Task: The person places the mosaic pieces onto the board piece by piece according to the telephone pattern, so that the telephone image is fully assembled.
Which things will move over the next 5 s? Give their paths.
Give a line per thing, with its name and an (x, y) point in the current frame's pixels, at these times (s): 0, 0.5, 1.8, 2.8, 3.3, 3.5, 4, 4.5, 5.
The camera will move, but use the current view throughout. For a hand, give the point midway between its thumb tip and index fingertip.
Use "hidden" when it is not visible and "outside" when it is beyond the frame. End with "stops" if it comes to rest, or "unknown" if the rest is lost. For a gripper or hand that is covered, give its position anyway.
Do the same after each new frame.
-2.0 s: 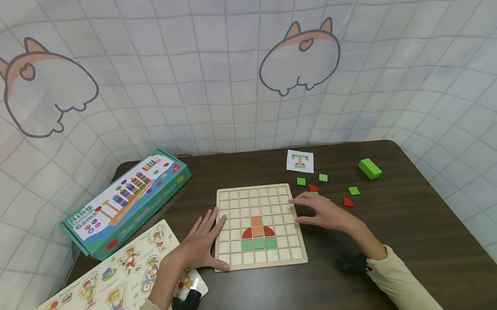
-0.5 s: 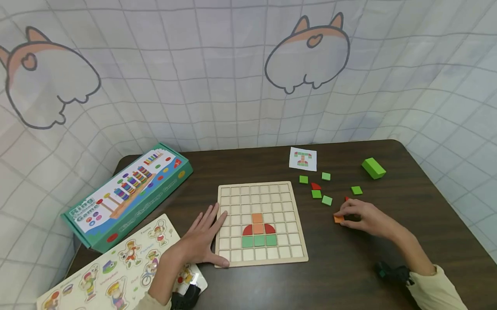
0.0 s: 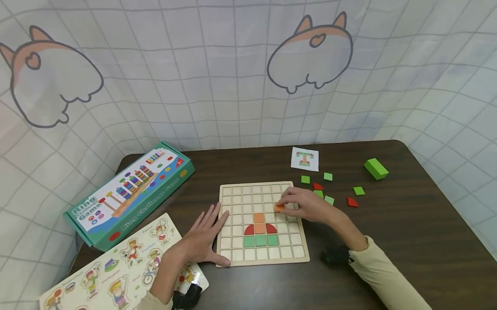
orange square tile: (279, 208) (258, 208) stops
light green square tile: (328, 177) (328, 177) (328, 177) (328, 177) (328, 177) (328, 177) (328, 177) (328, 177) (287, 196)
right hand: (279, 208) (257, 208) (265, 205) (304, 179) (303, 181) (308, 177) (324, 176) (324, 178) (287, 194)

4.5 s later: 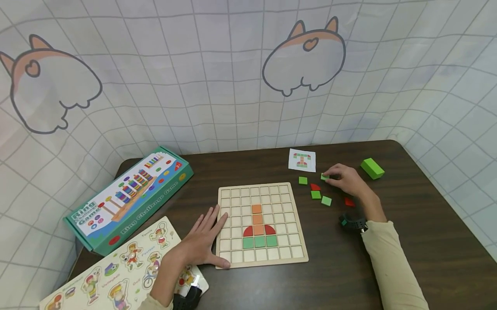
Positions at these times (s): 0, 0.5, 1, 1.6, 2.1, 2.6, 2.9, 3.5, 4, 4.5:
light green square tile: (325, 177) (285, 196) (277, 207) stops
light green square tile: (326, 201) (326, 201) (326, 201) (326, 201) (326, 201) (326, 201) (326, 201) (274, 199) (237, 211) (236, 211)
right hand: (321, 178) (285, 194) (276, 207) (296, 202) (332, 200) (325, 203) (324, 204) (275, 201) (237, 210) (236, 212)

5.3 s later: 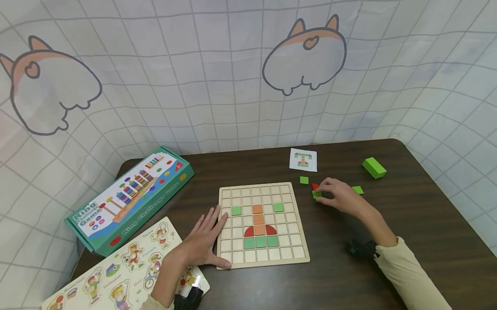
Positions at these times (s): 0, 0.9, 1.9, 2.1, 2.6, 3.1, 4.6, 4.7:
green square tile: (317, 195) (315, 196) (248, 200) stops
green square tile: (304, 180) (304, 180) (304, 180) (304, 180) (304, 180) (304, 180) (266, 195) (261, 196)
right hand: (312, 196) (315, 201) (248, 201) (246, 202) (254, 194) (299, 177) (265, 194) (259, 197)

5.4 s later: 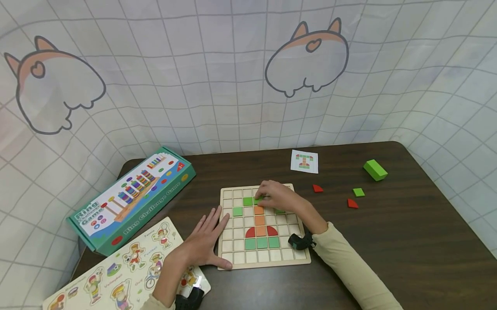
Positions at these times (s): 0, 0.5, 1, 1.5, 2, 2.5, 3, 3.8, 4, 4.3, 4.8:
green square tile: (359, 192) (359, 192) (359, 192) (359, 192) (358, 193) (358, 192) (352, 193) (303, 193) (287, 197) (273, 198) (268, 201)
right hand: (256, 202) (256, 202) (319, 187) (353, 189) (353, 192) (353, 191) (349, 193) (301, 194) (286, 198) (271, 199) (267, 201)

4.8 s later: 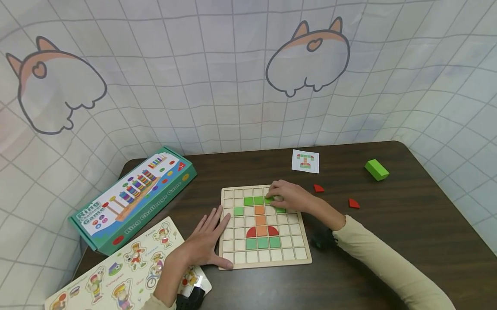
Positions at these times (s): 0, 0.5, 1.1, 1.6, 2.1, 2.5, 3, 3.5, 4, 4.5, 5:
red quarter-circle tile: (318, 189) (318, 189) (318, 189) (318, 188) (299, 187) (278, 192) (278, 198) stops
right hand: (268, 201) (296, 185) (312, 185) (313, 188) (294, 188) (274, 195) (274, 198) (274, 198) (304, 194) (344, 200) (343, 202)

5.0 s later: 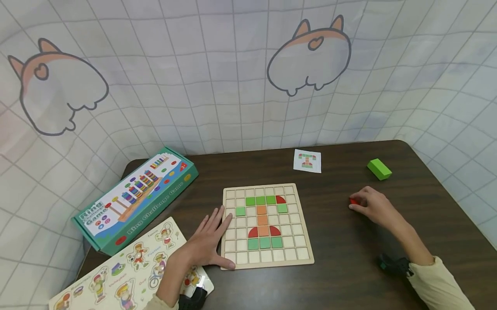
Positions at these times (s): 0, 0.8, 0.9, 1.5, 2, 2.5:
red quarter-circle tile: (354, 201) (273, 187) (261, 190) (250, 190) (241, 194) hidden
right hand: (346, 201) (270, 190) (259, 192) (249, 192) (243, 194) unknown

